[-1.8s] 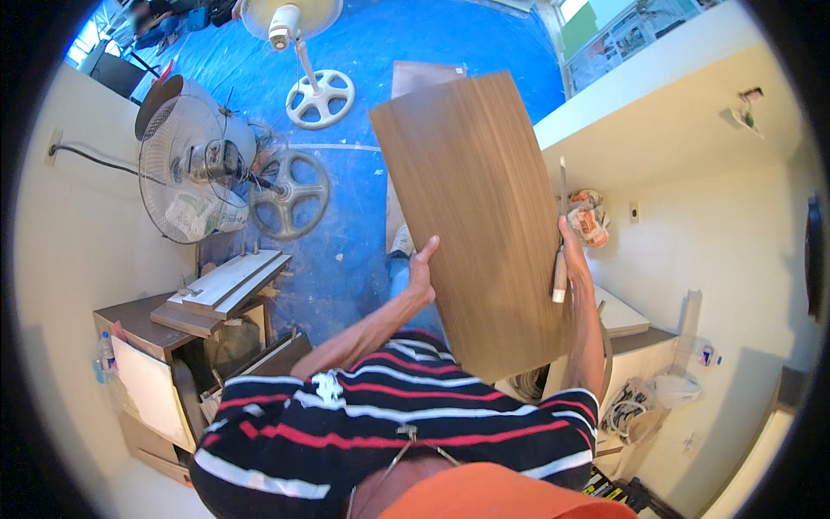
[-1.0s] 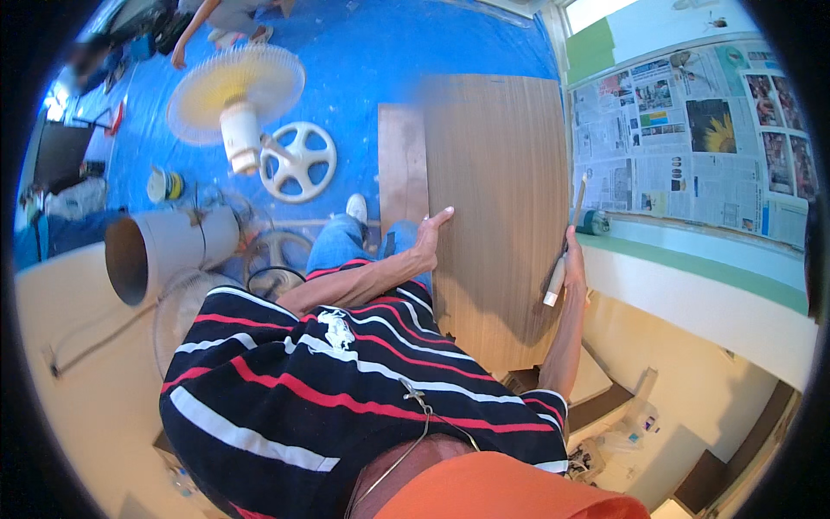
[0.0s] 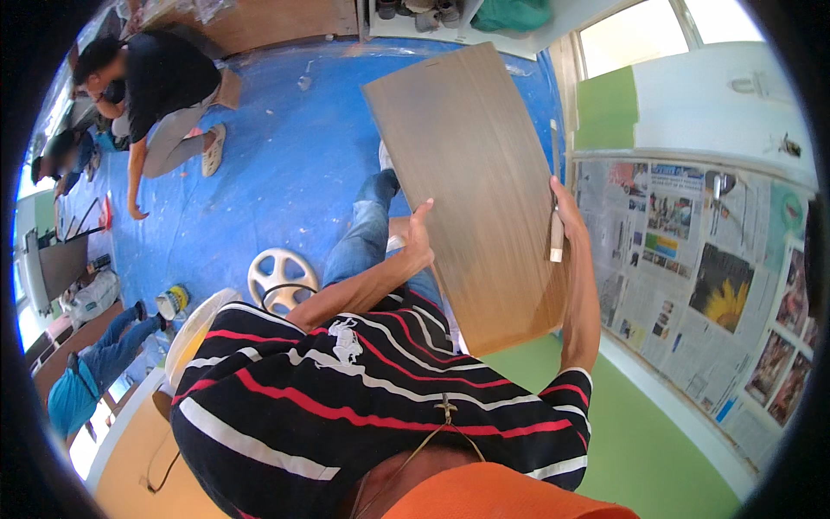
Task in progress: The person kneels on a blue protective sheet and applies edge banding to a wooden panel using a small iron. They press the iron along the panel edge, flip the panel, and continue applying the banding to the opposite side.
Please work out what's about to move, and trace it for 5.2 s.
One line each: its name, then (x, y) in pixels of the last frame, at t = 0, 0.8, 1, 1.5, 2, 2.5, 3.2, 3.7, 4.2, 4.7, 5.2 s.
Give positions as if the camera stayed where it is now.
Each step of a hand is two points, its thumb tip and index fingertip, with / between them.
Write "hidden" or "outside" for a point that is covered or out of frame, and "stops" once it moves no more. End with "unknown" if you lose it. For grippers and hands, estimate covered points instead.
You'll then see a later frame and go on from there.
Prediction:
wood-grain cabinet door panel with white back: (477, 201) (432, 77) (434, 69) (442, 60) (440, 64) (440, 62) (433, 66) (439, 69) (437, 62) (438, 53) (448, 42)
long metal file with pale handle: (555, 192) (464, 44) (454, 37) (444, 35) (456, 29) (550, 60) (542, 98) (540, 89) (536, 88) (541, 79) (565, 66)
left hand: (432, 202)/(442, 203) (420, 101)/(423, 102) (423, 95)/(426, 93) (428, 82)/(429, 82) (415, 98)/(416, 106) (338, 87)/(320, 94) (347, 70)/(339, 81) (335, 72)/(332, 81) (332, 55)/(332, 68) (334, 43)/(329, 55) (328, 39)/(321, 53)
right hand: (552, 178)/(543, 181) (453, 36)/(458, 48) (444, 31)/(445, 42) (430, 30)/(430, 32) (443, 22)/(439, 28) (542, 48)/(540, 49) (539, 82)/(537, 87) (536, 80)/(534, 88) (532, 80)/(535, 87) (536, 72)/(534, 81) (559, 62)/(556, 70)

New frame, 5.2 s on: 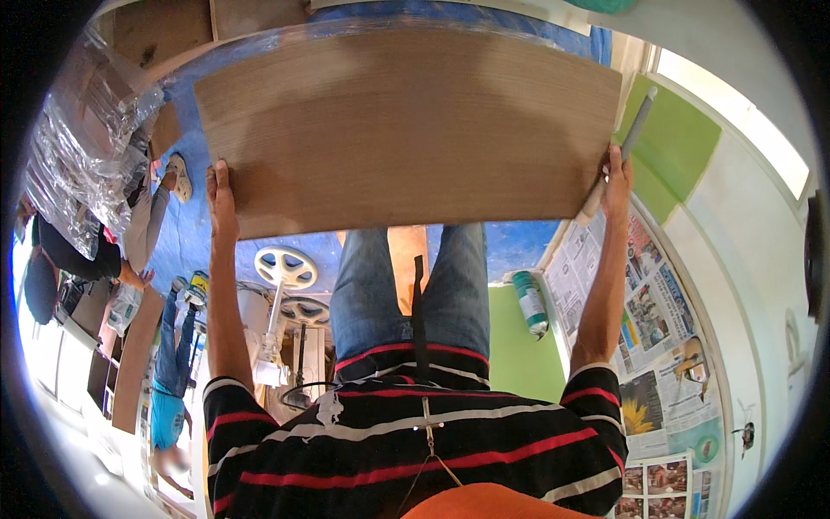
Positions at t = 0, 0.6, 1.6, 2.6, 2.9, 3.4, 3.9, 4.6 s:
wood-grain cabinet door panel with white back: (410, 132) (416, 220) (449, 154) (453, 129) (431, 137) (431, 132) (431, 138) (410, 142)
long metal file with pale handle: (620, 156) (603, 213) (612, 146) (724, 300) (720, 301) (709, 287) (696, 313) (670, 284)
left hand: (220, 164)/(225, 163) (238, 219)/(249, 223) (287, 186)/(284, 143) (328, 172)/(315, 140) (330, 177)/(315, 141) (334, 175)/(324, 138) (336, 180)/(327, 144) (341, 184)/(333, 145)
right hand: (614, 149)/(605, 150) (589, 202)/(588, 201) (588, 141)/(585, 140) (718, 273)/(706, 247) (700, 266)/(690, 242) (685, 251)/(684, 232) (680, 274)/(679, 253) (642, 255)/(638, 231)

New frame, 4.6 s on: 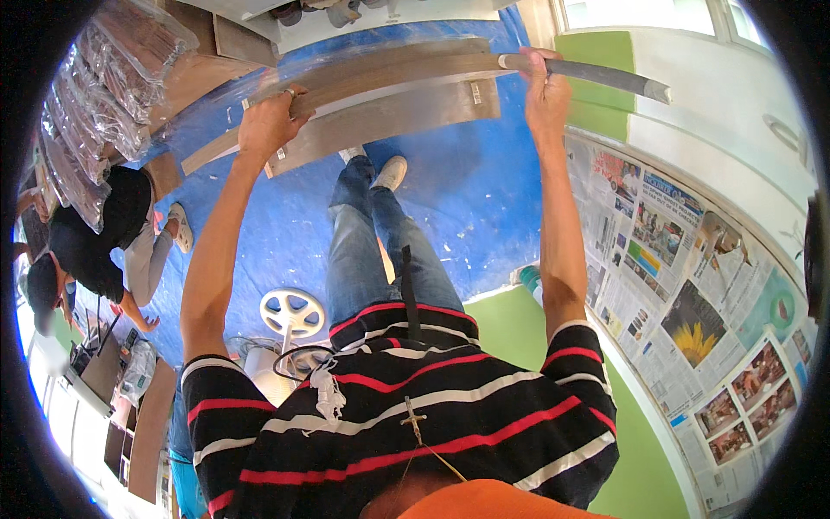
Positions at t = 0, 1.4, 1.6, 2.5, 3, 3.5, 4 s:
wood-grain cabinet door panel with white back: (357, 78) (345, 92) (347, 91) (331, 95) (338, 92) (334, 93) (319, 98)
long metal file with pale handle: (586, 71) (569, 85) (521, 70) (454, 77) (437, 70) (398, 88) (400, 85)
left hand: (312, 114)/(304, 90) (313, 117)/(307, 95) (316, 115)/(310, 92) (314, 118)/(305, 100) (311, 116)/(310, 95) (318, 112)/(316, 95) (290, 95)/(290, 85)
right hand: (538, 54)/(532, 52) (497, 62)/(489, 61) (460, 65)/(455, 64) (373, 82)/(368, 78) (355, 87)/(354, 85) (336, 104)/(335, 100) (349, 89)/(355, 82)

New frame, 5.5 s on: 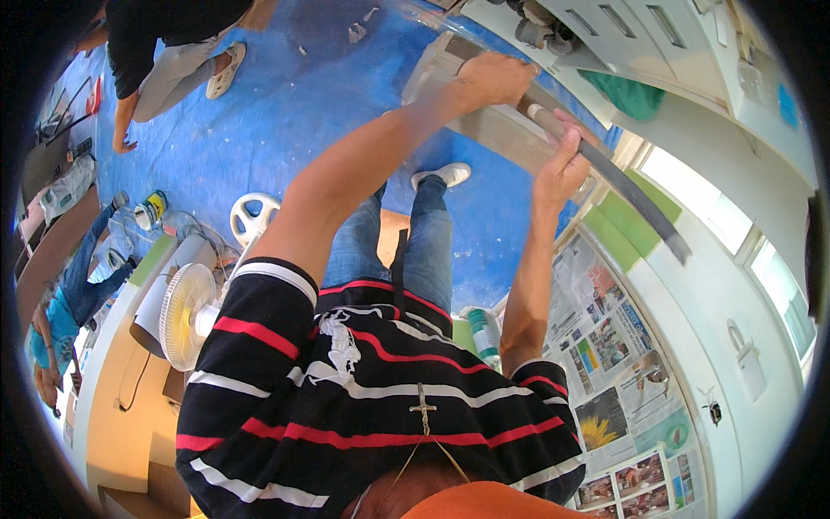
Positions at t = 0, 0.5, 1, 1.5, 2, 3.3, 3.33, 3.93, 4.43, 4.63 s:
wood-grain cabinet door panel with white back: (525, 104) (551, 114) (548, 118) (557, 132) (555, 130) (552, 131) (555, 131) (563, 138) (569, 133) (566, 130)
long metal file with pale handle: (612, 174) (632, 175) (651, 217) (667, 189) (557, 79) (668, 263) (673, 269) (674, 254) (675, 263) (685, 279)
left hand: (517, 84)/(518, 74) (515, 74)/(530, 65) (516, 87)/(513, 59) (557, 132)/(541, 114) (559, 123)/(549, 95) (552, 118)/(532, 100) (554, 118)/(534, 100) (546, 113)/(528, 99) (543, 105)/(525, 87) (537, 100)/(518, 82)
right hand: (570, 130)/(562, 121) (600, 142)/(592, 133) (627, 176)/(622, 167) (627, 142)/(612, 128) (483, 65)/(477, 62) (660, 226)/(651, 212) (668, 238)/(659, 225) (663, 233)/(650, 226) (667, 238)/(656, 225) (676, 248)/(665, 232)

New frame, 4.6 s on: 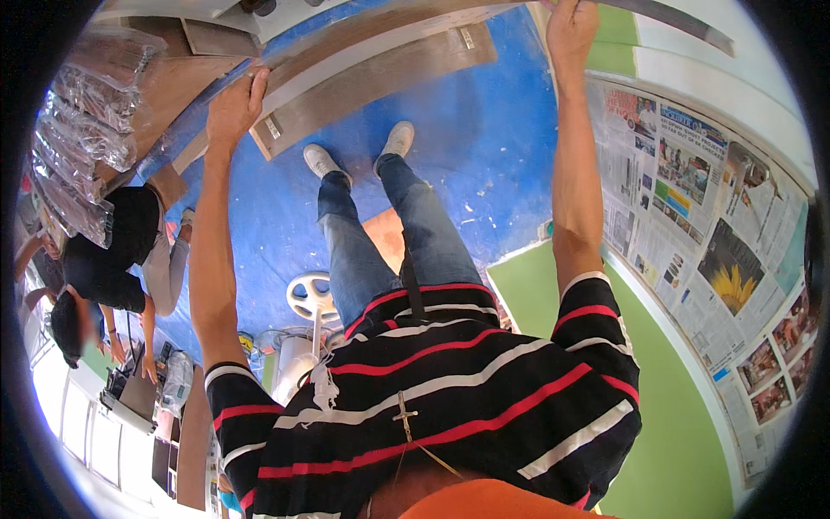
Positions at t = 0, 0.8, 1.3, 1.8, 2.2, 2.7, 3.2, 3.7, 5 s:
wood-grain cabinet door panel with white back: (337, 42) (343, 39) (341, 38) (337, 43) (331, 44) (315, 50) (316, 52) (351, 50) (366, 4)
long metal file with pale handle: (642, 8) (665, 13) outside (586, 6) outside outside (514, 104) (449, 128) (392, 110)
left hand: (265, 75)/(258, 77) (261, 73)/(263, 71) (263, 77)/(257, 78) (269, 76)/(257, 89) (271, 76)/(264, 79) (273, 70)/(267, 74) (286, 88)/(275, 61) (314, 74)/(299, 43) (284, 43)/(244, 11)
right hand: outside outside outside outside outside outside/(386, 2) (465, 88)/(452, 85) (417, 143)/(411, 149) (381, 121)/(377, 119)

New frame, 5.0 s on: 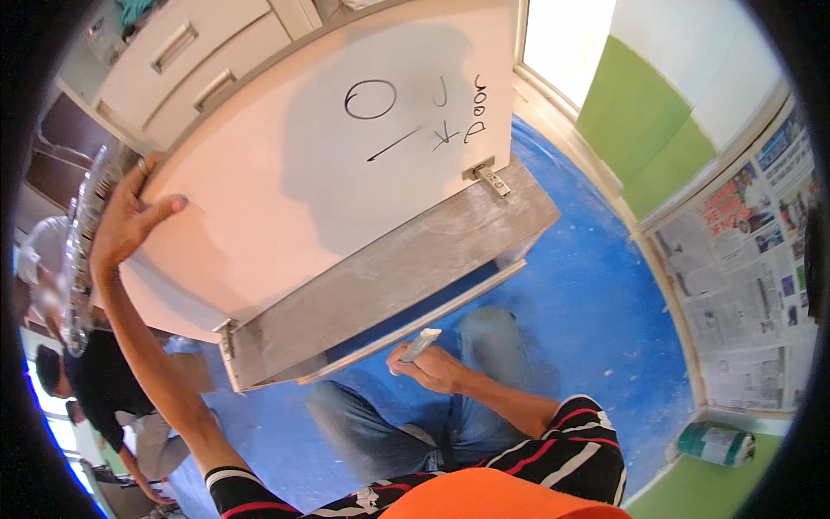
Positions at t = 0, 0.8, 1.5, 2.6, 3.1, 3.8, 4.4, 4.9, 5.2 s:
wood-grain cabinet door panel with white back: (318, 162) (291, 182) (263, 211) (282, 193) (286, 190) (251, 237) (259, 243) stops
long metal file with pale handle: (415, 349) (454, 316) (450, 167) (188, 90) (232, 33) (127, 174) (97, 270) (89, 261) (87, 264)
left hand: (182, 201)/(165, 160) (187, 190)/(169, 148) (173, 110)/(207, 112) (175, 96)/(209, 98) (198, 109)/(214, 100) (218, 150)/(205, 126) (220, 160)/(218, 130) (193, 142)/(189, 121) (193, 134)/(187, 111)
right hand: (394, 366)/(394, 364) (409, 344)/(404, 347) (392, 166)/(360, 177) (117, 21)/(152, 27) outside unknown

